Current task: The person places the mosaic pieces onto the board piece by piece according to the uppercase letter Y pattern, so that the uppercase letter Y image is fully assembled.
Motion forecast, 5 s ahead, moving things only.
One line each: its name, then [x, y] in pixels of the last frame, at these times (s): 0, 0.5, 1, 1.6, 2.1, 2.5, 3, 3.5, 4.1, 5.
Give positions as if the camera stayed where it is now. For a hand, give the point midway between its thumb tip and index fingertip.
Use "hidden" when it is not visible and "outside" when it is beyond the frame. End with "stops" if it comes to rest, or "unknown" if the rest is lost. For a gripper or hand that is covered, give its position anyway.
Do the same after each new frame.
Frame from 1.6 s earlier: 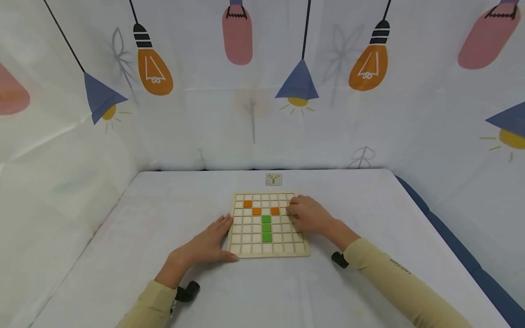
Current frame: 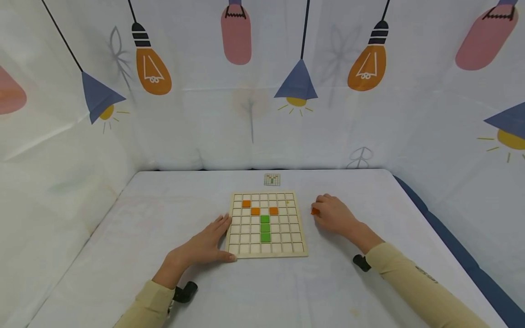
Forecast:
orange square mosaic tile: [315, 211] [315, 211] [317, 211] [317, 212] [316, 211] [313, 210] [309, 209] [305, 207] [298, 206] [290, 204]
right hand: [316, 214] [318, 215] [319, 216] [320, 215] [318, 215] [315, 214] [311, 212] [306, 210] [299, 208] [290, 205]

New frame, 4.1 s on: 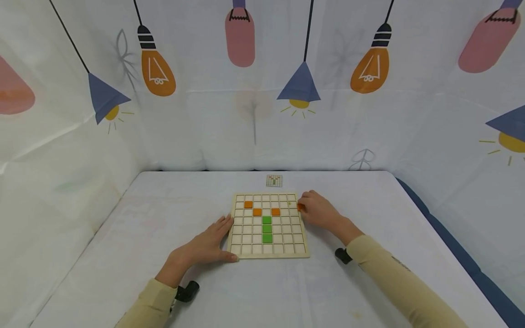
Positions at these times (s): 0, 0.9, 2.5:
orange square mosaic tile: [300, 207] [292, 205] [283, 203]
right hand: [301, 209] [292, 206] [284, 206]

